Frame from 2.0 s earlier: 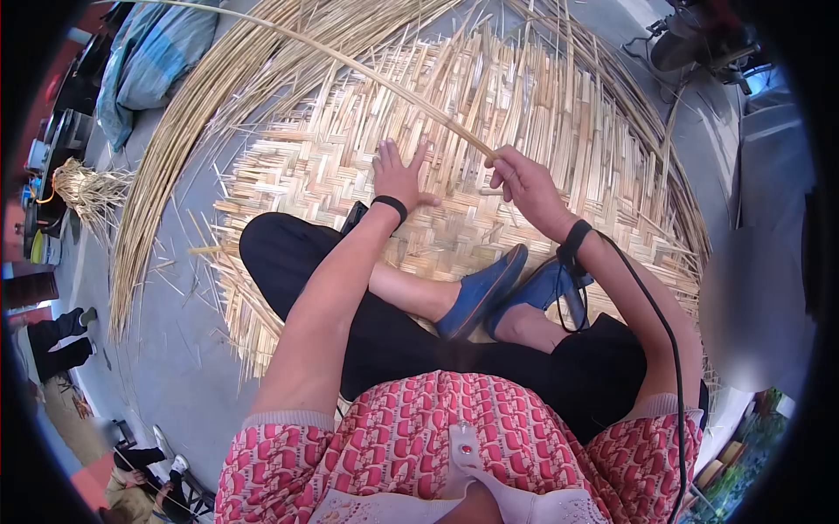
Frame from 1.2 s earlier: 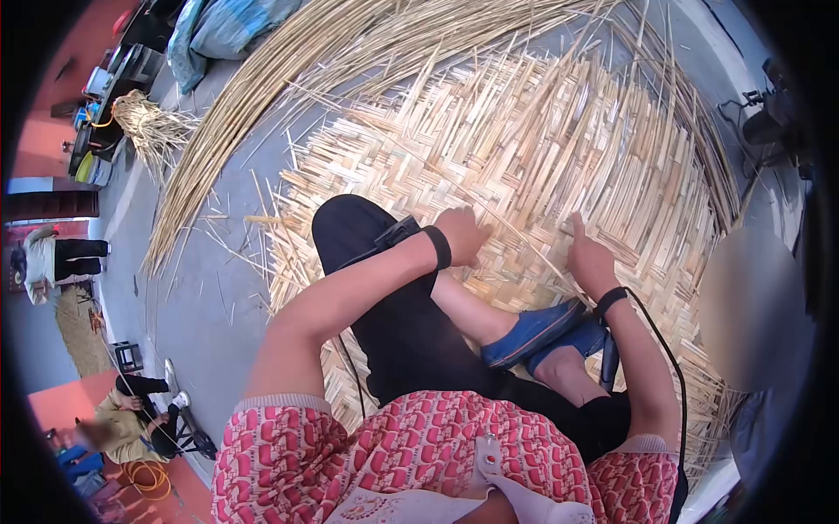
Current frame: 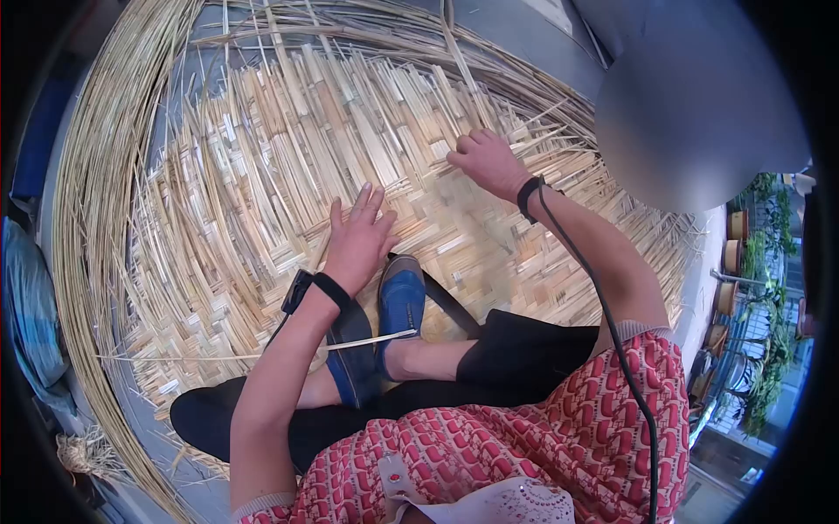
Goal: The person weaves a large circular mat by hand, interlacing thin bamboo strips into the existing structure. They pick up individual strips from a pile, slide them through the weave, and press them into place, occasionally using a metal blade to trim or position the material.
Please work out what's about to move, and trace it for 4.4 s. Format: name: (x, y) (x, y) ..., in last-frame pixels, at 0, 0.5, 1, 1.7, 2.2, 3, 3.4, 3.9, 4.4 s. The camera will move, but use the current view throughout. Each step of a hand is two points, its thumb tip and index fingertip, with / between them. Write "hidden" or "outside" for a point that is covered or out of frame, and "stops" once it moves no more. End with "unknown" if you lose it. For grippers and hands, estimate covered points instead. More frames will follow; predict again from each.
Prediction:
left hand: (390, 243)/(391, 215) (420, 235)/(413, 191) (420, 238)/(415, 191) (471, 232)/(467, 179) (470, 233)/(465, 179) unknown
right hand: (466, 164)/(457, 159) (530, 145)/(522, 127) (522, 141)/(520, 136) (527, 175)/(530, 167) (537, 180)/(537, 161) (546, 180)/(550, 180) (574, 184)/(581, 175) (524, 164)/(516, 143) (426, 192)/(404, 186)

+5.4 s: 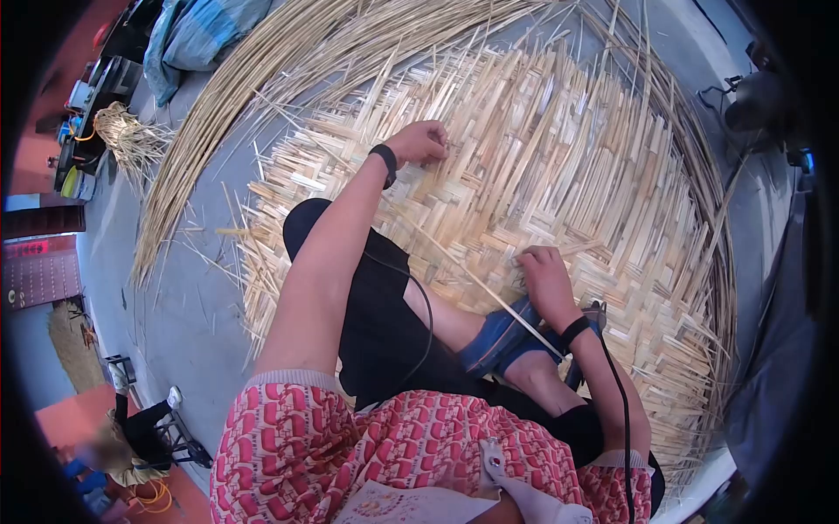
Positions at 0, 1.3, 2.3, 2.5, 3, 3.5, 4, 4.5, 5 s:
long thin bamboo strip: (435, 245) (411, 217) (369, 218) (355, 198) (350, 209) (325, 207) (443, 231) (498, 238) (511, 252)
wide flat bamboo strip: hidden hidden hidden hidden hidden hidden hidden (647, 99) (610, 88)
left hand: (446, 155)/(445, 146) (457, 245)/(460, 238) (433, 240)/(434, 228) (440, 240)/(435, 229) (405, 228)/(416, 220) (220, 216)/(206, 206) (192, 175)/(186, 167) (548, 228)/(552, 216) (567, 158)/(563, 148)
right hand: (530, 273)/(521, 259) (521, 274)/(521, 269) (482, 291)/(475, 293) (502, 276)/(502, 271) (507, 264)/(514, 271) (578, 264)/(582, 270) (643, 328)/(646, 329) (631, 337)/(620, 312) (631, 348)/(630, 331)

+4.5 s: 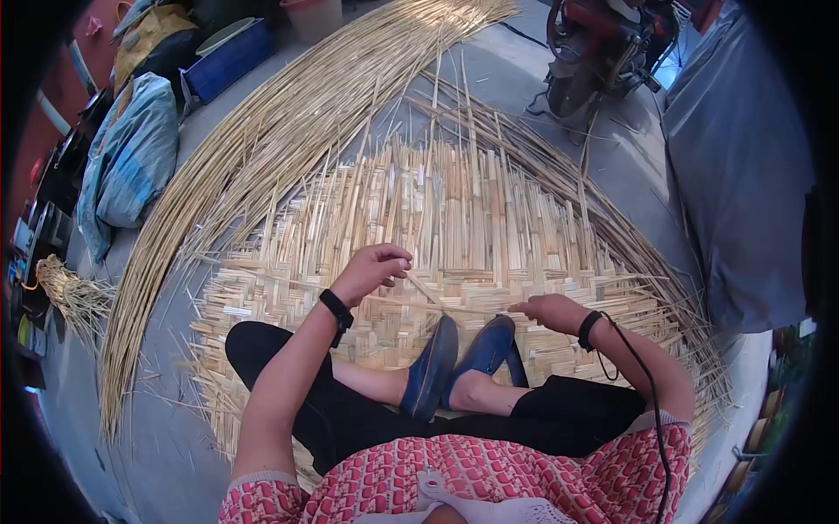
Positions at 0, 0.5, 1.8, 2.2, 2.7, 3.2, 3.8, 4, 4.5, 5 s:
long thin bamboo strip: (387, 300) (403, 309) (409, 319) stops
metal blade knife: (516, 367) (516, 367) (516, 367) (516, 367) (515, 358) (551, 352) (445, 165) (440, 159) (437, 151) (389, 326)
wide flat bamboo strip: (433, 144) (433, 151) hidden (420, 125) (411, 123) (395, 107) (402, 96) (407, 101) (432, 139) hidden
left hand: (402, 267)/(406, 259) (425, 222)/(420, 215) unknown
right hand: (536, 317)/(513, 305) (546, 327)/(536, 315) unknown

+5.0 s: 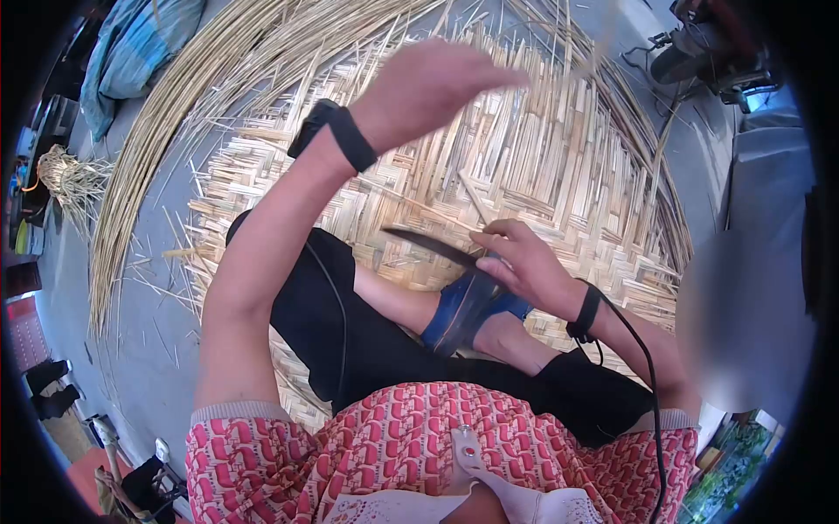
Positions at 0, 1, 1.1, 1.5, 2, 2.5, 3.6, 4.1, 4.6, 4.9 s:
metal blade knife: (443, 249) (410, 285) stops
flat bamboo weaving strip: hidden (481, 216) (494, 176) (506, 183) (431, 162) (345, 144) (289, 138) (393, 74) (311, 128) (317, 123)
left hand: (460, 74)/(486, 70) (466, 114)/(465, 145) (447, 101)/(473, 133) (501, 146)/(504, 147) (506, 124)/(510, 138) (302, 128)/(305, 116) (401, 130)/(404, 121) (401, 138)/(406, 120) (352, 131)/(353, 120) (316, 101)/(324, 94)
right hand: (492, 259)/(481, 224) (521, 240)/(514, 224) (538, 222)/(532, 204) (558, 216)/(554, 201) (513, 166)/(508, 165) (521, 184)/(523, 185) (421, 159)/(418, 151) (423, 140)/(425, 135) (422, 139)/(415, 129) (393, 147)/(387, 133)

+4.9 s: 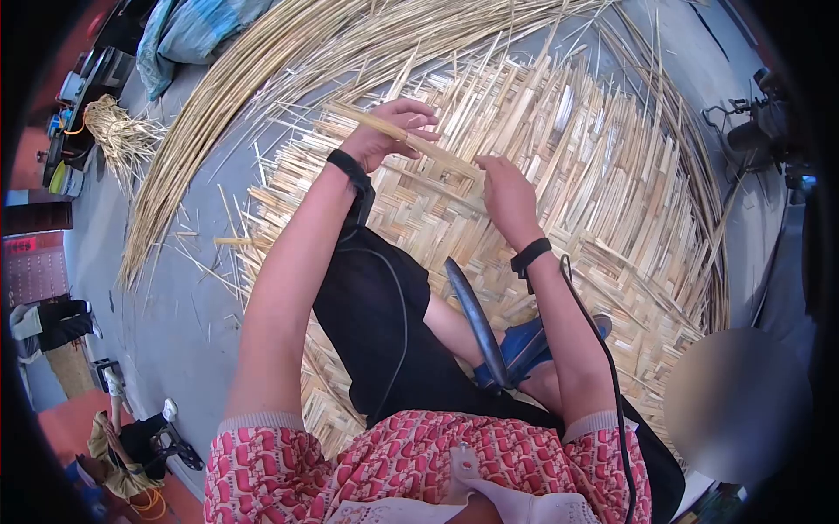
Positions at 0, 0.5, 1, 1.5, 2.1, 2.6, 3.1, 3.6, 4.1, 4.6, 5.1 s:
flat bamboo weaving strip: (413, 141) (371, 167) (390, 237) (445, 92) (382, 124) (367, 170) (386, 95) (381, 124) (372, 132) (357, 131) hidden
left hand: (417, 120)/(425, 112) (459, 127)/(446, 114) (461, 148)/(463, 139) (455, 155)/(461, 129) (378, 110)/(391, 97) (409, 126)/(408, 116) (395, 126)/(400, 118) (384, 111)/(386, 101) (373, 133)/(379, 126) (397, 159)/(409, 136) (491, 211)/(498, 165)
right hand: (489, 184)/(483, 167) (471, 187)/(470, 180) (469, 188)/(467, 178) (464, 164)/(467, 161) (422, 146)/(421, 134) (419, 162)/(418, 155) (421, 142)/(425, 139) (430, 132)/(436, 126) (454, 170)/(464, 150) (529, 212)/(524, 201) (598, 237)/(606, 239)

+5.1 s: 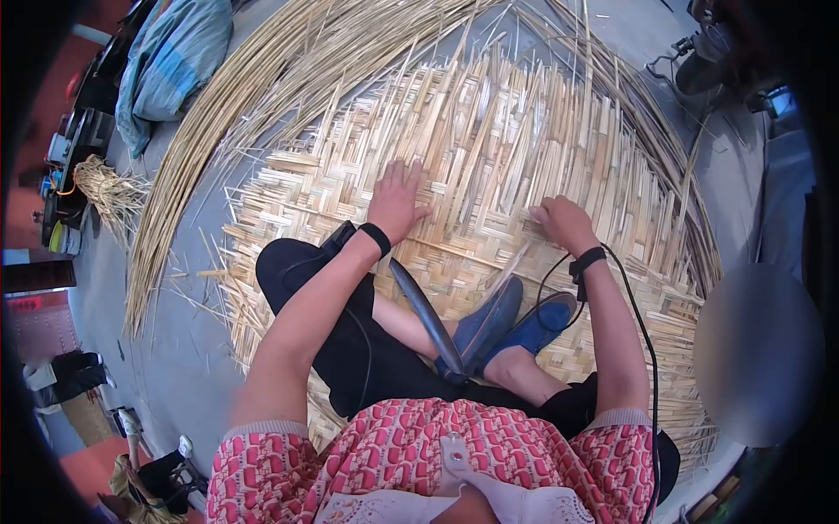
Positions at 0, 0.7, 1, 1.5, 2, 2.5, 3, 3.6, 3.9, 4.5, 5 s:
left hand: (421, 208)/(417, 165) (437, 220)/(435, 181) (436, 219)/(434, 182) (126, 277)/(93, 250) (396, 339)/(400, 312) (407, 326)/(412, 303) (327, 342)/(286, 320) (318, 361)/(280, 341) (341, 380)/(308, 351) (491, 213)/(509, 186) (552, 243)/(555, 223)
right hand: (536, 212)/(548, 213) (531, 215)/(543, 218) (538, 220)/(547, 217) (676, 342)/(675, 331) (540, 419)/(533, 396) (463, 383)/(457, 359) (395, 437)/(385, 421) (353, 451)/(350, 439) (396, 426)/(385, 411) unknown

